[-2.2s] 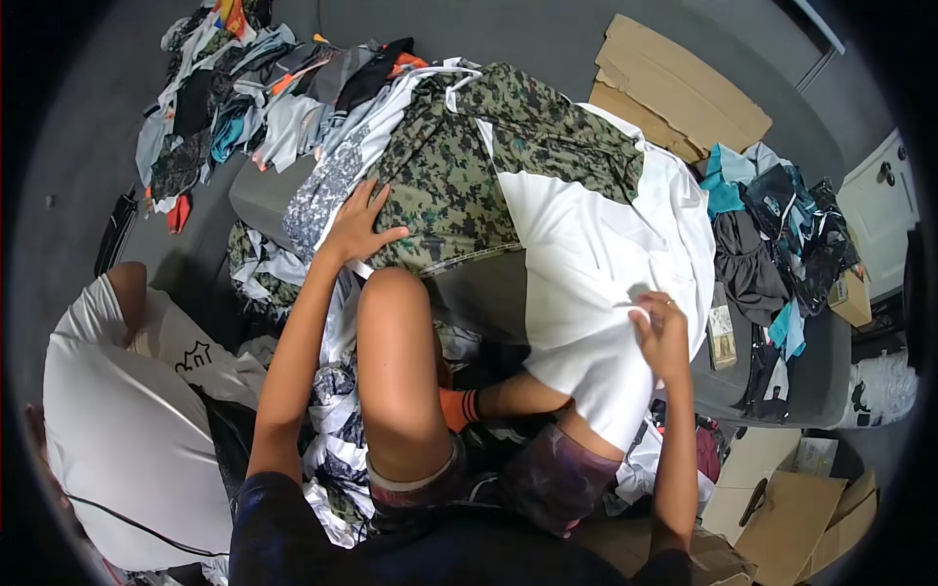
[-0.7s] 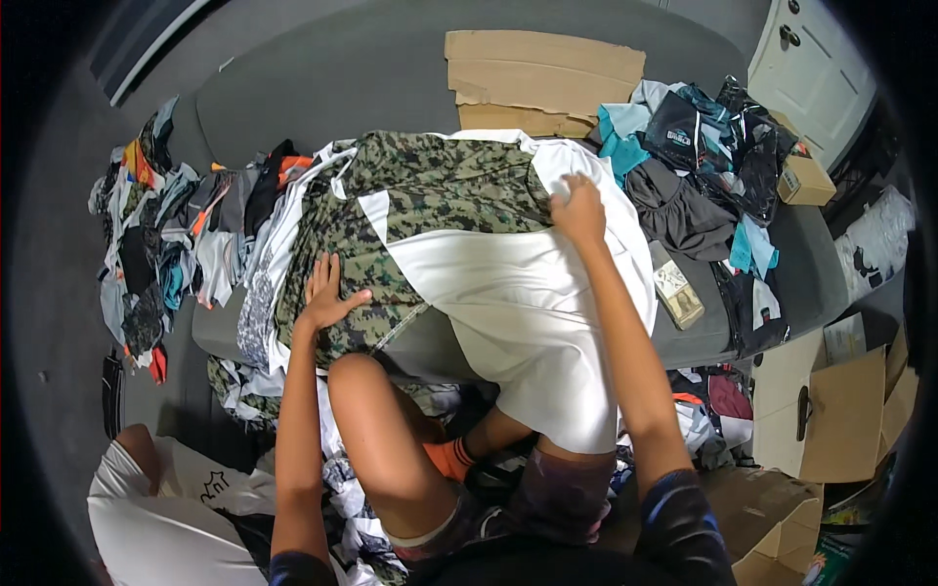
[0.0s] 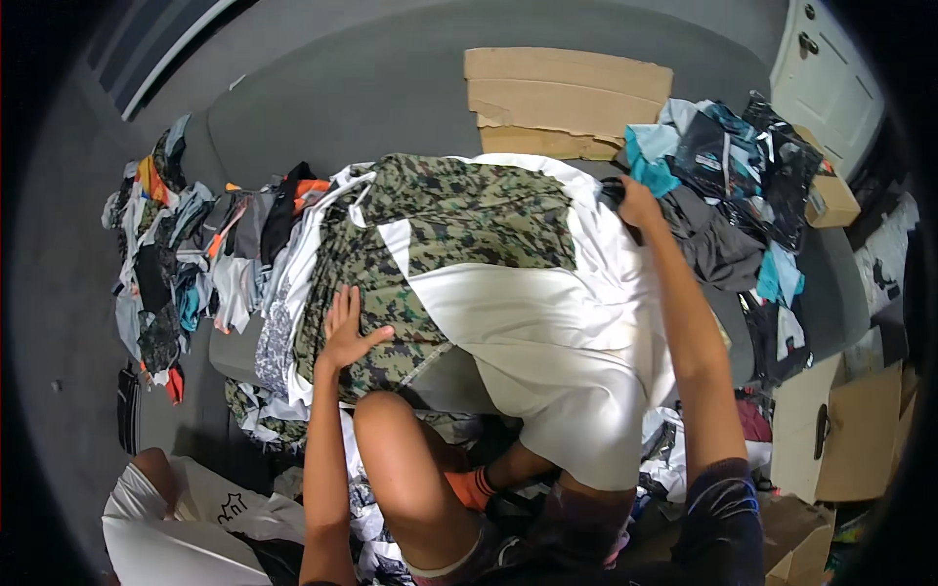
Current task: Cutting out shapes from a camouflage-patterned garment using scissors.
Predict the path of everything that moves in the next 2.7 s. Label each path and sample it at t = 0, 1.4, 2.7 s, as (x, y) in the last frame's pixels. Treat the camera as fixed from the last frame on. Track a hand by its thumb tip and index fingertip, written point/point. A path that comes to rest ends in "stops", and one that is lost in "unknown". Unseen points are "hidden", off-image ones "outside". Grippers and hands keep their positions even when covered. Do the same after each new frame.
large black-handled scissors: (613, 192) (525, 406) (504, 401)
camouflage and white fabric: (469, 278) (450, 286) (449, 288)
left hand: (389, 331)/(355, 289) (436, 357)/(441, 302) (445, 360)/(455, 307)
right hand: (624, 195)/(621, 181) (568, 446)/(556, 455) (516, 434)/(533, 451)

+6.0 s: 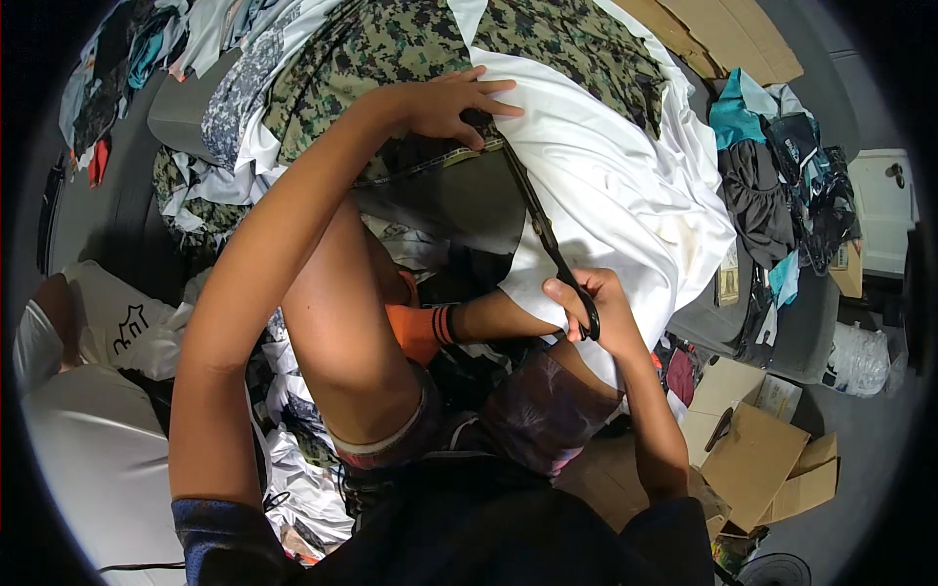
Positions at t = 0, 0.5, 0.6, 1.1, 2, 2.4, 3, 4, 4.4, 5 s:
large black-handled scissors: (544, 231) (540, 243) (540, 239) (529, 219) (525, 213) (526, 213) (527, 213) (526, 213) (517, 182) (517, 181)
right hand: (547, 286)/(575, 314) (545, 295)/(564, 324) (550, 291)/(558, 321) (527, 265)/(542, 299) (524, 257)/(544, 297) (522, 261)/(547, 298) (522, 261)/(547, 298) (534, 263)/(548, 300) (518, 223)/(537, 266) (523, 222)/(541, 266)

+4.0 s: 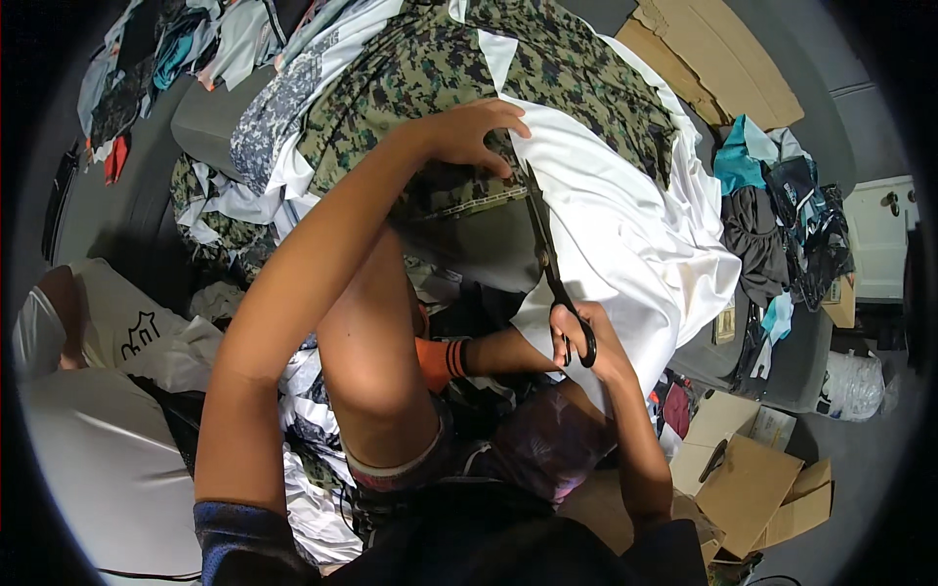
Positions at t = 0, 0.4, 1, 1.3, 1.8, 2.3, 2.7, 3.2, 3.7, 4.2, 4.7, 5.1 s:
large black-handled scissors: (547, 259) (540, 230) (540, 228) (540, 228) (540, 229) (540, 230) (539, 230) (537, 233) (536, 242) (514, 274) (503, 271) (513, 276)
camouflage and white fabric: (536, 122) (535, 120) (534, 121) (534, 122) (534, 122) (534, 123) (534, 123) (534, 123) (535, 126) (561, 139) (558, 135) (538, 125)
right hand: (552, 306)/(562, 340) (540, 268)/(554, 308) stops

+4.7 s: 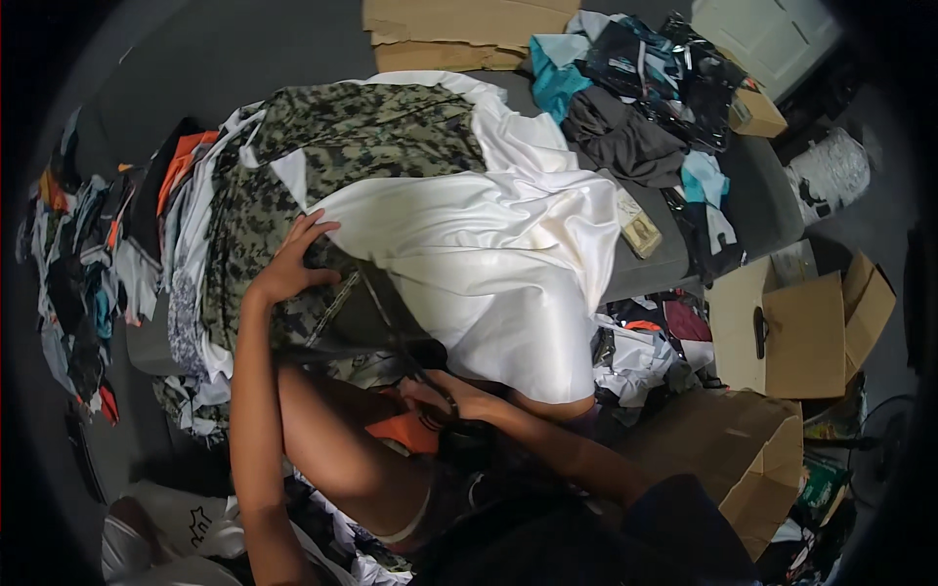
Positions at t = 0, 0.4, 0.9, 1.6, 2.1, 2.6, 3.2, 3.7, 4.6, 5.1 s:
large black-handled scissors: (396, 338) (402, 339) (407, 344) (406, 353) (396, 370) (415, 350) (416, 344) (426, 335) (417, 338) (424, 331)
camouflage and white fabric: (374, 199) (352, 206) stops
left hand: (332, 279)/(338, 227) (342, 276)/(342, 224) (340, 277)/(341, 224) (261, 235)/(256, 212) (219, 277)/(219, 263) (297, 239)/(300, 228) (349, 260)/(350, 257) (348, 273)/(349, 268) stops
right hand: (410, 385)/(414, 406) (418, 376)/(405, 399) (415, 395)/(420, 408) (411, 412)/(419, 412) (414, 423)/(425, 419) (408, 406)/(422, 408) (420, 392)/(436, 410) (439, 387)/(469, 403) (432, 378)/(461, 400) (443, 366)/(470, 389)

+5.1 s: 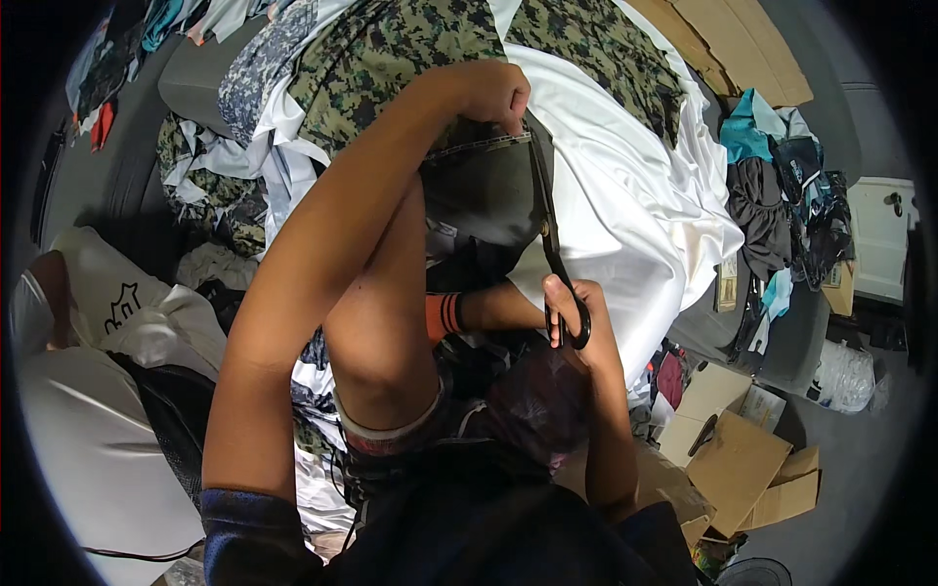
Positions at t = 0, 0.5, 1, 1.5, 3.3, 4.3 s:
large black-handled scissors: (550, 233) (550, 234) (550, 235) (550, 237) (551, 236) (537, 255)
left hand: (512, 130)/(507, 122) (515, 135)/(505, 118) (514, 136)/(504, 118) (515, 135)/(505, 119) (516, 136)/(505, 119) (492, 83)/(480, 83)

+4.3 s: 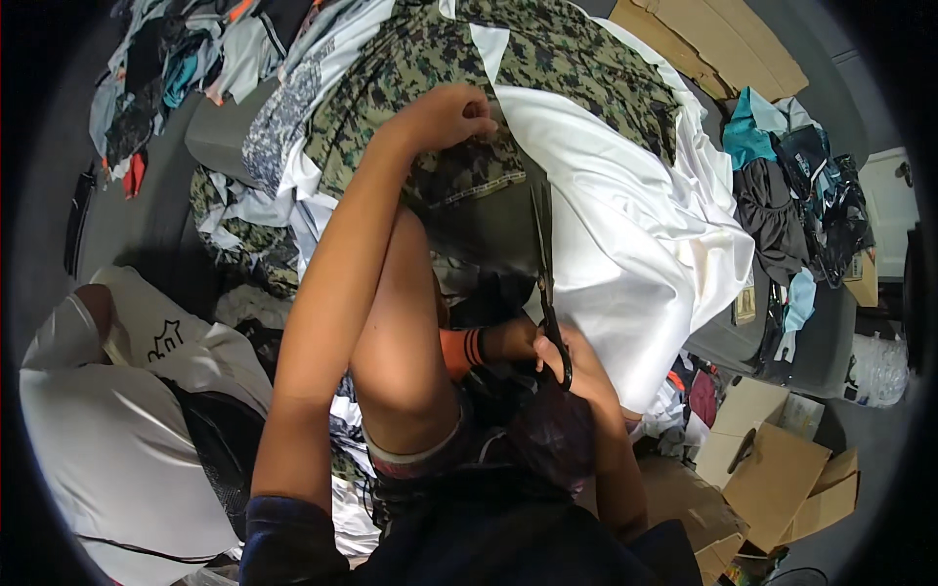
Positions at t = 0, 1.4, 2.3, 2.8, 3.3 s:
large black-handled scissors: (545, 287) (535, 279) (543, 276) (549, 222) (552, 226)
left hand: (486, 128)/(476, 129) (457, 120)/(459, 115) (490, 136)/(480, 89) (501, 161)/(489, 80) unknown
right hand: (535, 342)/(537, 354) (517, 335)/(523, 349) (536, 329)/(540, 355) (549, 267)/(565, 308) (556, 260)/(573, 305)

